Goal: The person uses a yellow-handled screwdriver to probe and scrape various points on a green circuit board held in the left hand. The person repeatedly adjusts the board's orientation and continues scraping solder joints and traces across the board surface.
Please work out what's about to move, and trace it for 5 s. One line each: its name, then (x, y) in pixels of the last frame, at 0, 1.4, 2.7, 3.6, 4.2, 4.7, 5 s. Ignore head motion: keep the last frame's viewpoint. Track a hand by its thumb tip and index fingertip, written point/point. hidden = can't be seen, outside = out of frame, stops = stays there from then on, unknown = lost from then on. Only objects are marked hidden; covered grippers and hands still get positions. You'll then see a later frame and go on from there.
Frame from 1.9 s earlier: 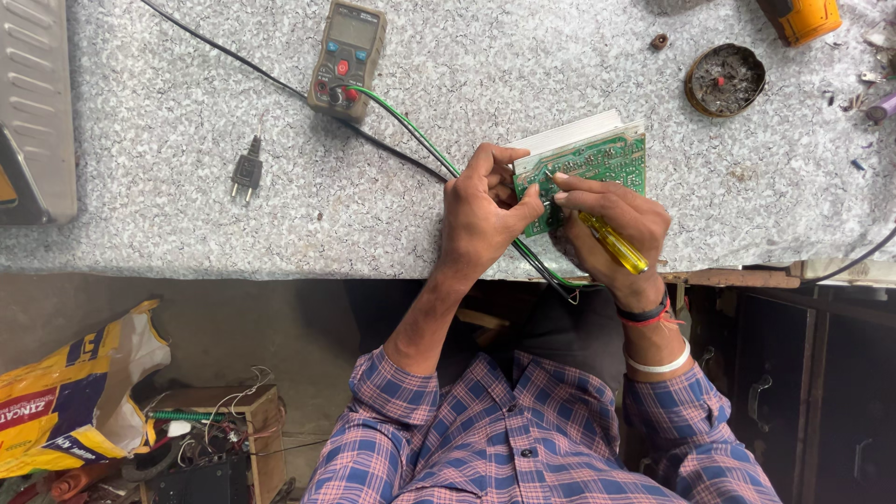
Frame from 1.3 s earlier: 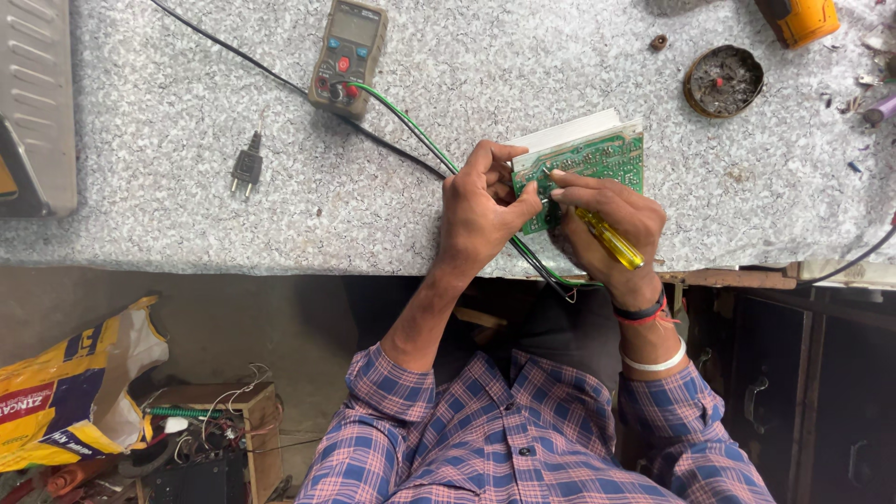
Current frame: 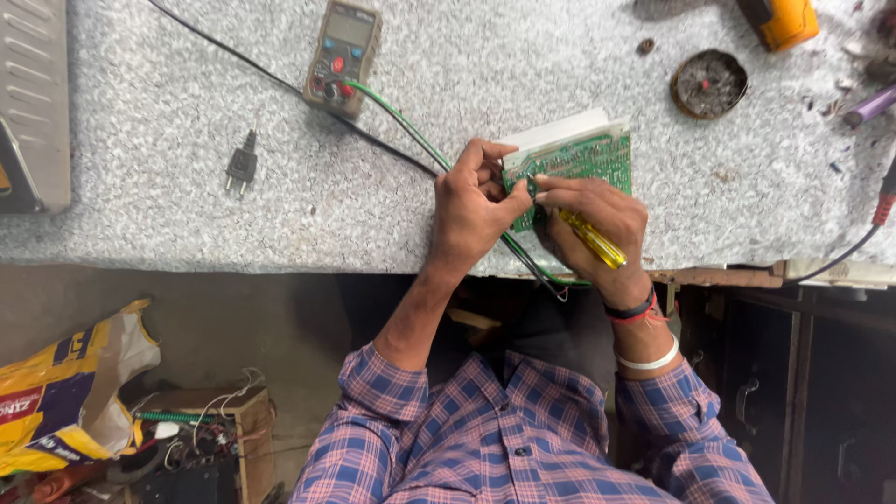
yellow-handled screwdriver: (582, 231) (588, 228) (610, 217) (602, 219) (592, 226) stops
left hand: (525, 182)/(512, 151) (526, 184)/(512, 154) (530, 160)/(511, 155) (529, 184)/(515, 151) (522, 183)/(513, 158) stops
right hand: (551, 206)/(547, 195) (552, 207)/(547, 196) (570, 194)/(570, 189) (555, 198)/(559, 185) (554, 203)/(552, 190) stops

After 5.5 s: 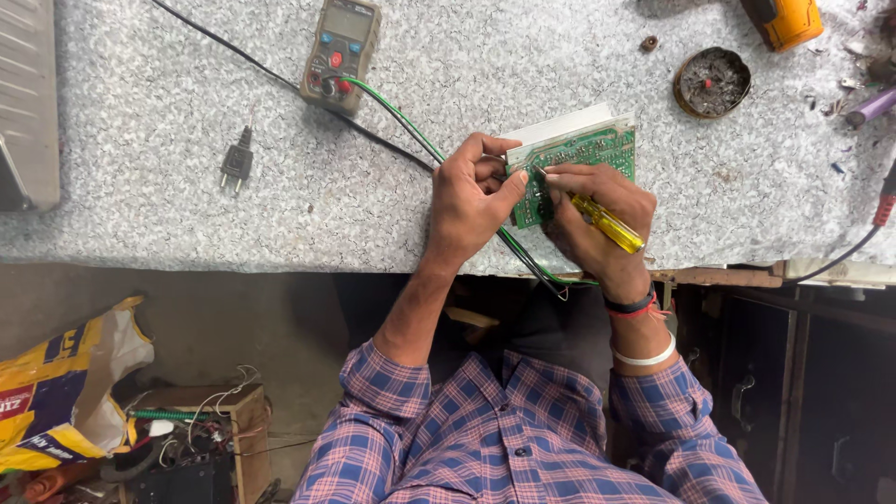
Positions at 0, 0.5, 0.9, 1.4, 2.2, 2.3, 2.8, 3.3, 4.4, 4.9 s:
yellow-handled screwdriver: (595, 216) (596, 215) (593, 215) (592, 217) (607, 218) (607, 219) (598, 223) (589, 230) (627, 215) (631, 217)
left hand: (524, 174)/(514, 151) (522, 174)/(515, 148) (522, 173)/(514, 150) (520, 175)/(513, 152) (529, 170)/(512, 154) (525, 175)/(510, 154) (519, 176)/(509, 153) (519, 174)/(509, 153) (528, 177)/(512, 148) (547, 225)/(521, 108)
right hand: (555, 195)/(552, 181) (557, 194)/(552, 179) (553, 193)/(550, 178) (553, 194)/(551, 179) (565, 192)/(564, 178) (565, 195)/(563, 178) (556, 197)/(554, 182) (555, 200)/(550, 187) (586, 180)/(587, 169) (589, 183)/(588, 173)

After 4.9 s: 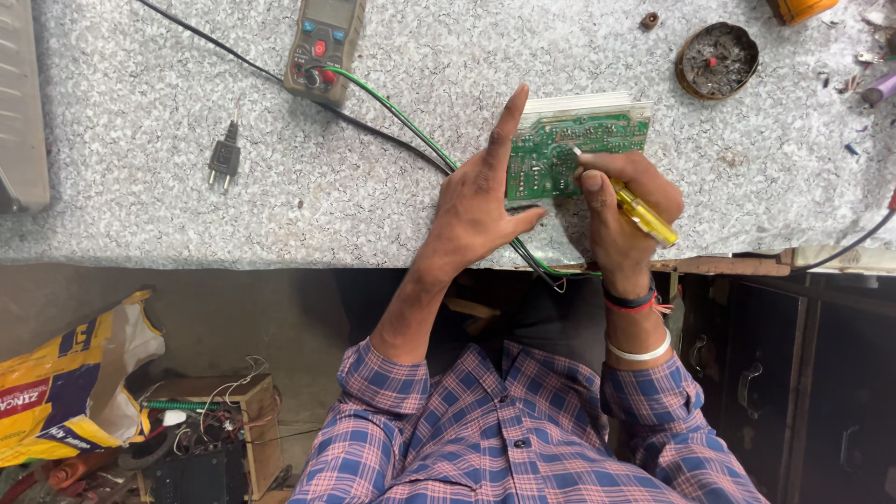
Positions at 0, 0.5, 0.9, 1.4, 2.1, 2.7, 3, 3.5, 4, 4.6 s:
yellow-handled screwdriver: (631, 204) (589, 218) (593, 221) (604, 219) (596, 218) (592, 220) (590, 220) (594, 216) (597, 220) (587, 219)
left hand: (546, 214)/(515, 93) (552, 212)/(533, 114) (557, 212)/(532, 115) (554, 215)/(533, 118) (560, 212)/(528, 111) (554, 203)/(521, 99) (550, 196)/(520, 99) (557, 199)/(521, 101) (557, 206)/(521, 101) (551, 197)/(524, 101)
right hand: (587, 170)/(587, 160) (556, 195)/(556, 177) (555, 198)/(553, 187) (567, 194)/(563, 187) (563, 195)/(558, 182) (557, 189)/(550, 183) (554, 193)/(546, 181) (553, 190)/(546, 179) (555, 197)/(548, 195) (551, 202)/(550, 187)

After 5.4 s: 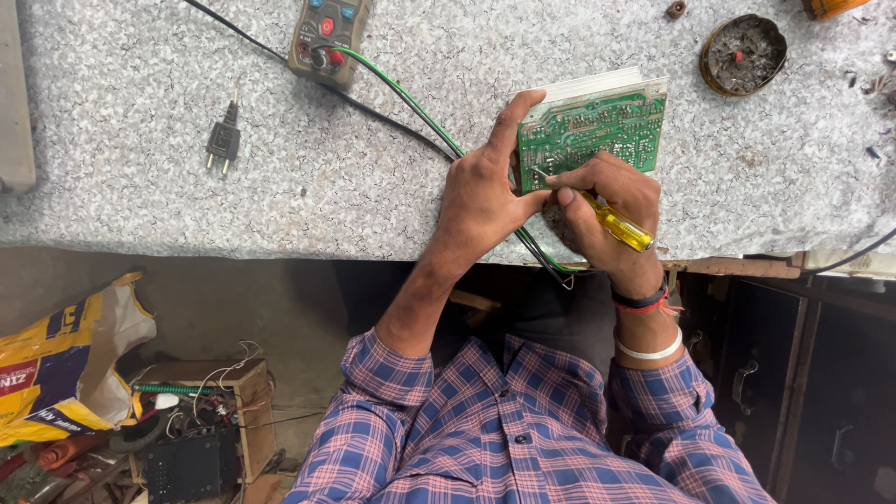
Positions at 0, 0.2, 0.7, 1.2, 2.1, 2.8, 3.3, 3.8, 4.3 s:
yellow-handled screwdriver: (603, 214) (605, 214) (616, 209) (617, 215) (604, 213) (603, 213) (603, 211) (602, 212) (660, 211)
left hand: (564, 192)/(533, 87) (563, 194)/(535, 90) (563, 198)/(534, 86) (559, 203)/(533, 84) (553, 189)/(523, 80) (555, 190)/(524, 79) (554, 192)/(524, 80) (553, 190)/(522, 80) (552, 188)/(506, 76)
right hand: (563, 191)/(558, 186) (562, 193)/(559, 186) (572, 191)/(571, 170) (580, 197)/(570, 181) (567, 192)/(555, 181) (568, 191)/(555, 182) (566, 191)/(553, 182) (565, 189)/(554, 182) (638, 175)/(609, 165)

